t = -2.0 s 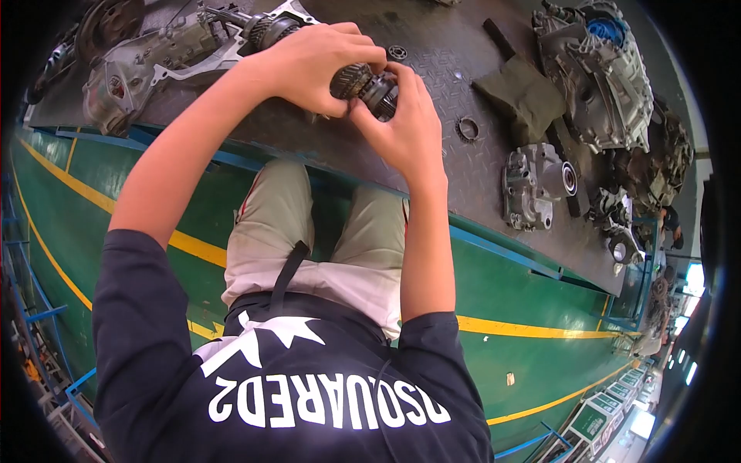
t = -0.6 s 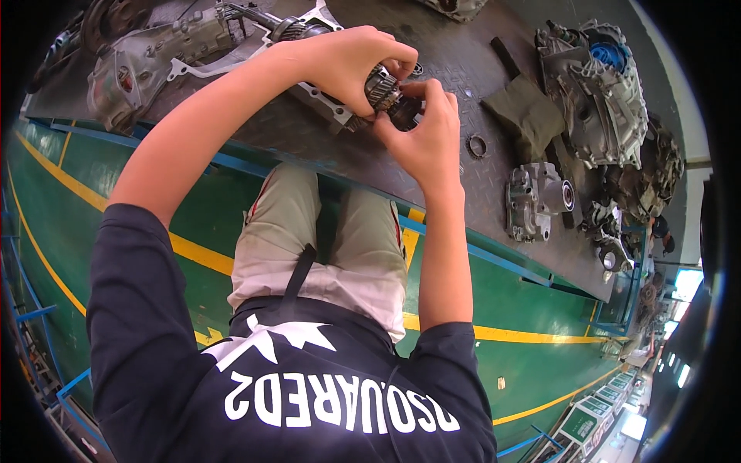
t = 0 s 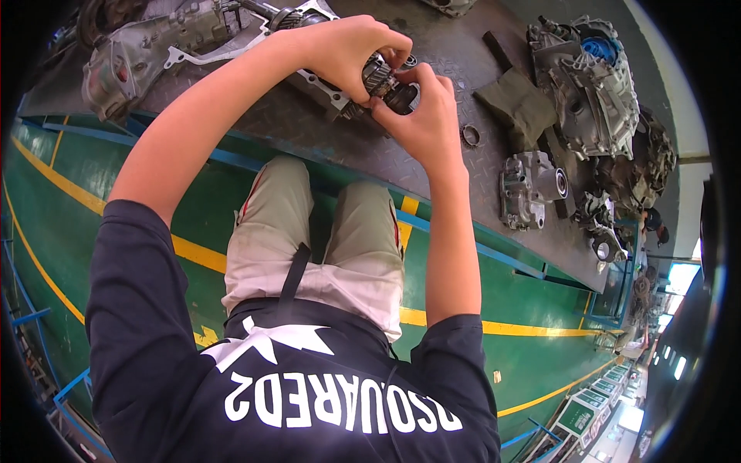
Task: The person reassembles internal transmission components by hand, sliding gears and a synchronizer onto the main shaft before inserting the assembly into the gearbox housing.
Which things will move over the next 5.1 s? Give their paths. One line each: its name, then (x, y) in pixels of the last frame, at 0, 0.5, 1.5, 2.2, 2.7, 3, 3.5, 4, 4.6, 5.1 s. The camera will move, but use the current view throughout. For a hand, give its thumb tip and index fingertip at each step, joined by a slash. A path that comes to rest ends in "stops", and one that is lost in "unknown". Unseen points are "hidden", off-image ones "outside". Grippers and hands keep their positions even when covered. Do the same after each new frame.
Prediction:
main shaft with gears: (301, 22) (297, 23) (309, 26) (318, 33) (319, 34) (315, 35) (312, 31) (313, 29) (307, 28) (340, 55)
dark synchronizer hub: (402, 98) (400, 98) (397, 103) (409, 105) (414, 104) (401, 105) (403, 99) (428, 125) (495, 211) (404, 229)
brass synchronizer ring: hidden hidden hidden hidden hidden hidden hidden hidden (494, 209) (404, 228)
left hand: (365, 95)/(392, 64) (367, 98)/(394, 67) (369, 97)/(391, 71) (373, 102)/(398, 75) (373, 107)/(402, 76) (370, 100)/(396, 75) (371, 98)/(395, 73) (373, 99)/(393, 75) (364, 95)/(392, 71) (386, 193)/(412, 206)
right hand: (384, 104)/(404, 78) (379, 104)/(405, 71) (378, 114)/(405, 76) (390, 113)/(411, 86) (390, 111)/(418, 70) (379, 118)/(412, 78) (383, 113)/(407, 82) (412, 134)/(438, 110) (476, 207)/(507, 195) (380, 228)/(416, 210)

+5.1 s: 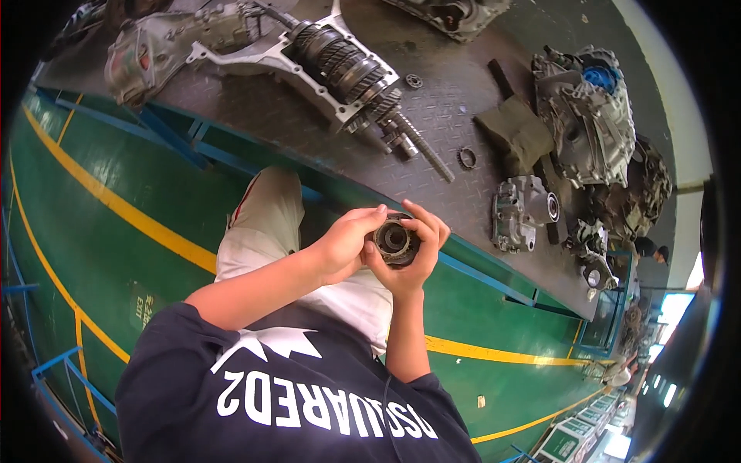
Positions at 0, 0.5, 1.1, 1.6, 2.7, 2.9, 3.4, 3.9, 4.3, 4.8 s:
main shaft with gears: (347, 69) (347, 69) (347, 69) (347, 69) (347, 69) (347, 69) (347, 69) (328, 51) (322, 45) (331, 48)
dark synchronizer hub: (395, 240) (378, 235) (376, 236) (392, 230) (397, 248) (398, 245) (432, 228) (461, 195) (449, 188) (456, 188)
brass synchronizer ring: (395, 238) (421, 238) (374, 237) (389, 227) (390, 247) (394, 244) (432, 227) hidden hidden hidden
left hand: (381, 204)/(405, 219) (365, 213)/(387, 218) (356, 215)/(383, 216) (375, 212)/(405, 216) (374, 233)/(391, 236) (374, 238)/(391, 241) (413, 216)/(417, 198) (383, 120)/(398, 100) (371, 116)/(399, 99) (373, 114)/(401, 95)
right hand: (372, 237)/(407, 221) (445, 240)/(426, 232) (389, 220)/(397, 202) (376, 252)/(422, 200) (370, 261)/(400, 221) (382, 254)/(409, 219) (443, 238)/(450, 217) (467, 196)/(480, 193) (456, 181)/(471, 179) (465, 182)/(477, 183)

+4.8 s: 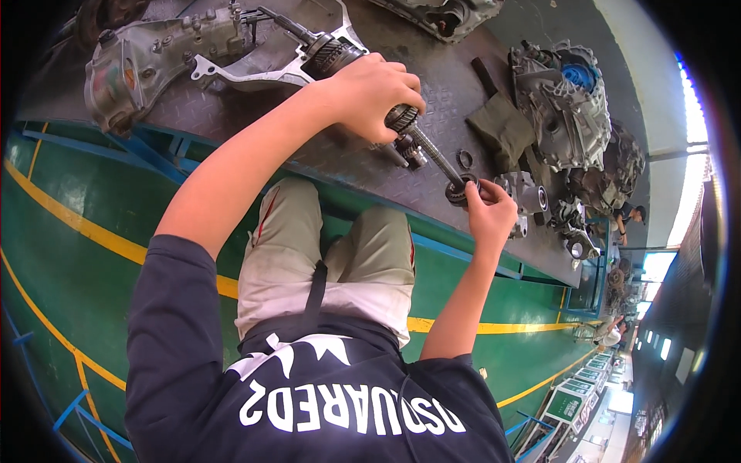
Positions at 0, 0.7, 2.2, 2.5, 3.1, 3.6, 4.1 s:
main shaft with gears: (343, 60) (333, 63) (357, 74) (358, 71) (338, 68) (343, 70) (336, 59)
dark synchronizer hub: (462, 190) (457, 185) (420, 146) (426, 140) (404, 132) (405, 131) (399, 123)
left hand: (390, 129)/(416, 110) (398, 129)/(412, 104) (405, 161)/(459, 136) (418, 152)/(448, 129) (401, 145)/(422, 116) (395, 150)/(426, 118) (390, 145)/(434, 112)
right hand: (471, 185)/(479, 183) (469, 179)/(475, 175) (425, 164)/(435, 154) (431, 156)/(446, 142) (416, 150)/(427, 157) (406, 149)/(422, 138) (404, 143)/(418, 132)

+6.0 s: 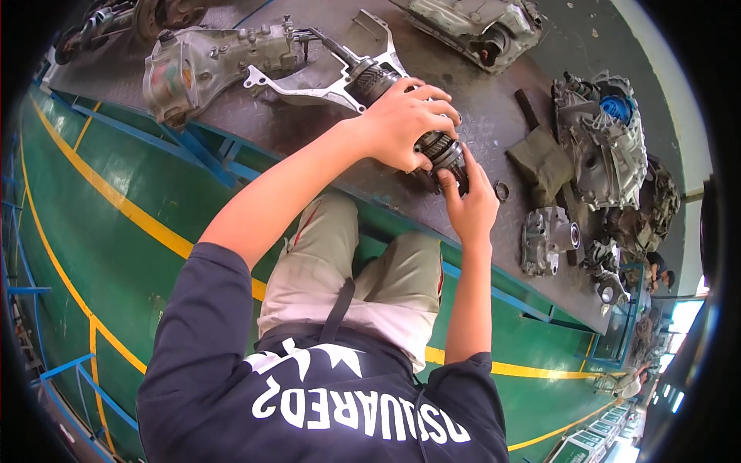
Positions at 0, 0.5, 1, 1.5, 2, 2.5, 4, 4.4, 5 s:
main shaft with gears: (380, 88) (384, 93) (367, 79) (365, 72) (444, 142) (381, 78) (387, 91) (392, 125) (392, 125)
left hand: (423, 158)/(450, 135) (420, 152)/(447, 140) (414, 146)/(451, 134) (417, 133)/(450, 127) (437, 139)/(455, 132) (424, 138)/(458, 126) (440, 169)/(471, 146) (237, 22)/(235, 4) (182, 60)/(182, 45)
right hand: (441, 172)/(465, 145) (439, 173)/(459, 154) (434, 171)/(456, 151) (437, 167)/(451, 156) (471, 182)/(468, 182) (437, 165)/(459, 155) (441, 169)/(456, 156) (432, 173)/(466, 158) (431, 186)/(457, 166)

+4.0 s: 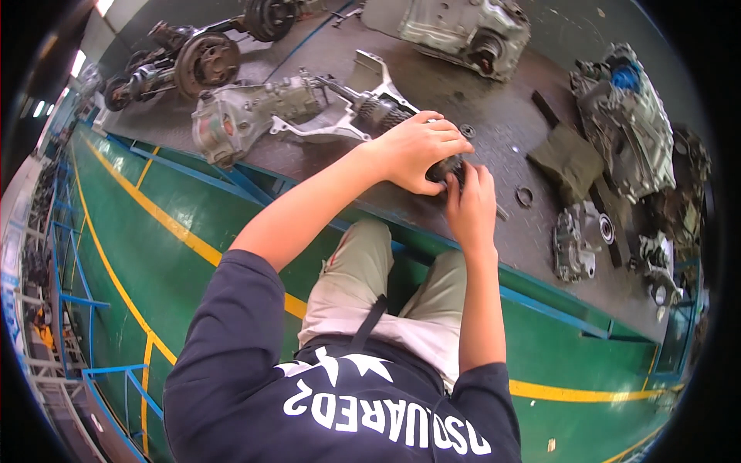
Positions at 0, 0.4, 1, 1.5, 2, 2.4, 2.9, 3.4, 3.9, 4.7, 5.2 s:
main shaft with gears: (394, 118) (402, 148) (402, 148) (402, 148) (402, 148) (402, 148) (402, 148) (402, 148) (402, 148) (402, 148) hidden
dark synchronizer hub: (447, 169) (450, 167) (454, 177) (454, 193) (448, 157) hidden hidden hidden hidden hidden hidden
gearbox housing half with red mark and shift rods: (249, 112) (249, 112) (258, 111) (262, 113) (258, 132) (265, 135) (272, 148) (266, 112) (305, 51) (341, 114) (361, 117)
left hand: (444, 179)/(469, 152) (257, 81)/(252, 66) (225, 112)/(222, 100) (248, 113)/(246, 90) (196, 128)/(183, 137) (212, 139)/(216, 158) (213, 136)/(225, 137) (205, 102)/(218, 101) (237, 14)/(248, 24) (277, 43)/(285, 63) (301, 44)/(308, 65)
right hand: (450, 180)/(463, 165) (441, 185)/(472, 166) (441, 197)/(464, 175) (445, 200)/(462, 199) (459, 147)/(469, 137) (336, 99)/(340, 94) (351, 115)/(354, 123) (352, 73)/(356, 83) (427, 54)/(425, 69) (467, 200)/(455, 202) (480, 190)/(471, 194)

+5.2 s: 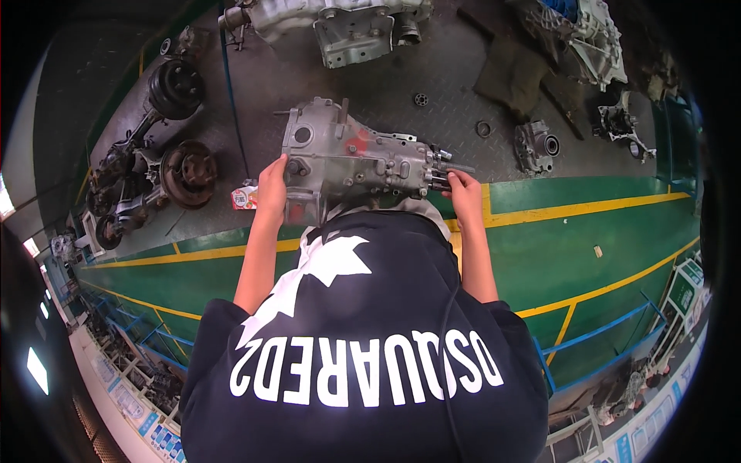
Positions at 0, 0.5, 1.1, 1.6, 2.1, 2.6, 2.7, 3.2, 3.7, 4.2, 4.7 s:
left hand: (283, 156)/(297, 159) (293, 156)/(303, 160) (290, 151)/(300, 156) (292, 153)/(300, 158) (293, 150)/(298, 155) (294, 148)/(296, 153) (292, 150)/(295, 153) (277, 150)/(278, 149) (363, 143)/(361, 123) (424, 164)/(421, 134) (423, 167)/(420, 141)
right hand: (450, 173)/(446, 170) (447, 170)/(443, 169) (443, 165)/(439, 163) (439, 164)/(435, 162) (440, 164)/(441, 161) (439, 163)/(440, 161) (439, 162)/(440, 159) (432, 164)/(431, 171) (434, 172)/(436, 163) (429, 168)/(429, 165) (425, 177)/(427, 157)

